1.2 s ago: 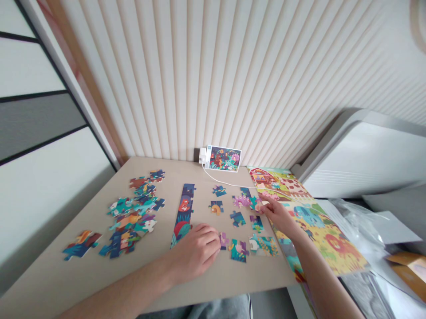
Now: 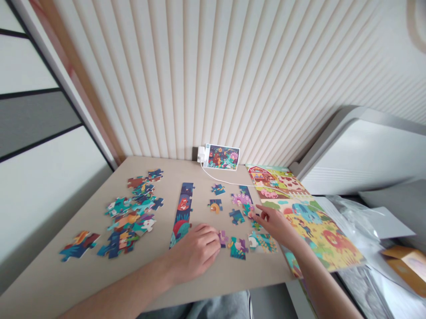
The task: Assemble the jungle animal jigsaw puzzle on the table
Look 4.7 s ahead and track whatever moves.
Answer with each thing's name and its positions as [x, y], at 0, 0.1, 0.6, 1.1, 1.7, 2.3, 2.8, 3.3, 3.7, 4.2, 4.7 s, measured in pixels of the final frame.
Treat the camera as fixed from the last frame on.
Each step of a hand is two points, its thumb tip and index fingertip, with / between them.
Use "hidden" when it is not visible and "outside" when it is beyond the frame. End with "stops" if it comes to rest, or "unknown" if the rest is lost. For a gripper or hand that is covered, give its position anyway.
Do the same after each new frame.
teal and pink jigsaw piece: [250, 211] [250, 211] [250, 212] [250, 211] [251, 205] [225, 242] [226, 244] [172, 262] [142, 246] stops
left hand: [219, 250]/[221, 252] [219, 250]/[221, 253] [219, 250]/[222, 253] [219, 250]/[222, 252] [218, 249]/[226, 247] [221, 256]/[227, 228] [221, 261]/[229, 231] [166, 277]/[172, 243] [137, 262]/[141, 228] [105, 204]/[107, 194] [99, 226]/[116, 218]
right hand: [255, 215]/[253, 206] [255, 220]/[254, 210] [260, 224]/[258, 218] [249, 215]/[250, 208] [255, 205]/[253, 199] [227, 248]/[227, 244] [257, 226]/[257, 216] stops

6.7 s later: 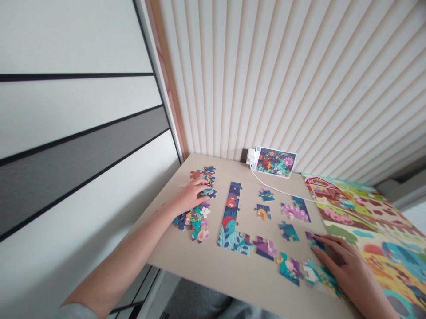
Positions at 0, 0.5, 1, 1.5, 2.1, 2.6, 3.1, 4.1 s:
blue and turquoise jigsaw piece: [209, 192] [209, 192] [209, 192] [209, 192] [212, 189] [209, 179] [215, 189] [215, 189]
left hand: [209, 197]/[212, 189] [204, 187]/[206, 182] [200, 190]/[203, 185] [181, 183]/[182, 183] [209, 193]/[213, 184] [201, 182]/[208, 179] [201, 188]/[206, 188] [204, 203]/[207, 196]

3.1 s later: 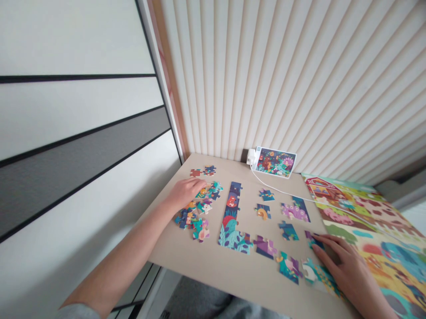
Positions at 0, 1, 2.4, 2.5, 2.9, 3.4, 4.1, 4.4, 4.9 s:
left hand: [202, 188]/[207, 188] [204, 203]/[208, 195] [203, 216]/[209, 201] [204, 217]/[210, 202] [206, 200]/[210, 199] [200, 235]/[203, 219] [207, 212]/[213, 207] [216, 202]/[216, 191] [215, 194]/[215, 186]

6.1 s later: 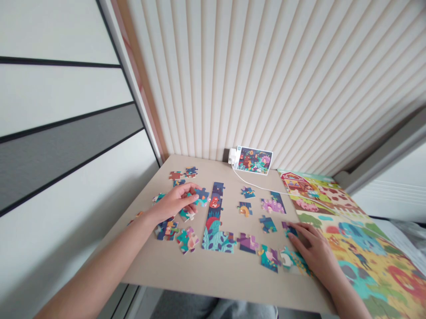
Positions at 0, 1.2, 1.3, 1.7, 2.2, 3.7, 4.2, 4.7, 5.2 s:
blue and turquoise jigsaw piece: [202, 197] [218, 218] [219, 224] [225, 238] [288, 215] [284, 222] [283, 221] [281, 221] [259, 210]
left hand: [200, 196]/[201, 192] [212, 218]/[212, 216] [215, 223]/[214, 222] [221, 234]/[220, 231] [216, 237]/[217, 239] [214, 236]/[217, 239] [214, 237]/[215, 239] [215, 237]/[217, 240] [208, 226]/[210, 229]
right hand: [291, 235]/[289, 225] [272, 240]/[264, 233] [258, 238]/[250, 231] [234, 240]/[232, 244] [294, 215]/[292, 217] [293, 237]/[292, 229] [284, 227]/[285, 217] [284, 227]/[284, 219] [266, 218]/[266, 212]

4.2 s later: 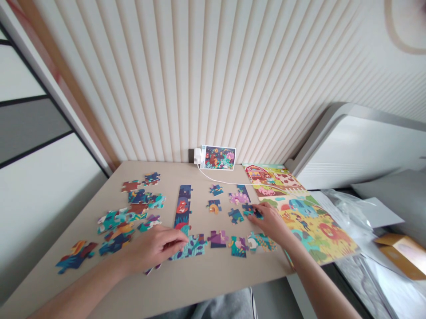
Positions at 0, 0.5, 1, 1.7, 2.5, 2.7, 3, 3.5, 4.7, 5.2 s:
blue and turquoise jigsaw piece: [249, 210] [247, 210] [227, 205] [165, 185] stops
dark navy jigsaw piece: [137, 196] [137, 196] [137, 196] [137, 196] [137, 196] [138, 198] [151, 184] [150, 186] [247, 186] [246, 186]
left hand: [182, 244]/[185, 246] [183, 244]/[186, 246] [173, 234]/[177, 237] [119, 195]/[125, 191] [114, 193]/[124, 186] [116, 194]/[125, 190] [123, 195]/[132, 193] [131, 195]/[140, 191] [143, 202]/[148, 202] [143, 203]/[148, 203]
right hand: [250, 215]/[251, 206] [250, 214]/[250, 208] [232, 211]/[233, 205] [162, 194]/[167, 188] [144, 203]/[144, 189] [140, 209]/[142, 195] [153, 194]/[151, 178] [154, 185]/[158, 185] [252, 186]/[253, 181] [252, 184]/[252, 179]

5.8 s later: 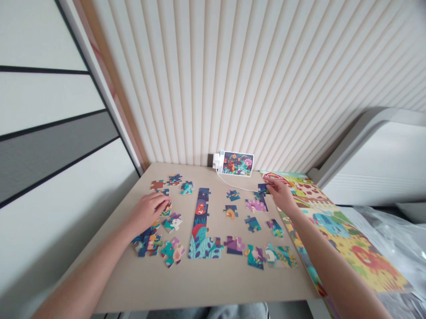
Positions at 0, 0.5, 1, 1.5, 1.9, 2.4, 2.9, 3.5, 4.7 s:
dark navy jigsaw piece: [263, 189] [253, 191] [251, 195] [250, 194] [251, 194] [252, 195] [252, 196] [249, 195] [257, 196]
left hand: [169, 202]/[172, 202] [169, 203]/[172, 203] [169, 204]/[173, 203] [211, 207]/[216, 206] [253, 204]/[252, 199] [254, 208]/[255, 202] [253, 208]/[255, 202] [253, 207]/[253, 203] [203, 223]/[210, 216]
right hand: [266, 185]/[264, 179] [251, 186]/[246, 180] [261, 191]/[256, 188] [262, 206]/[257, 199] [261, 207]/[257, 200] [262, 208]/[258, 200] [262, 208]/[258, 200] [255, 202]/[251, 195] [267, 198]/[264, 196]

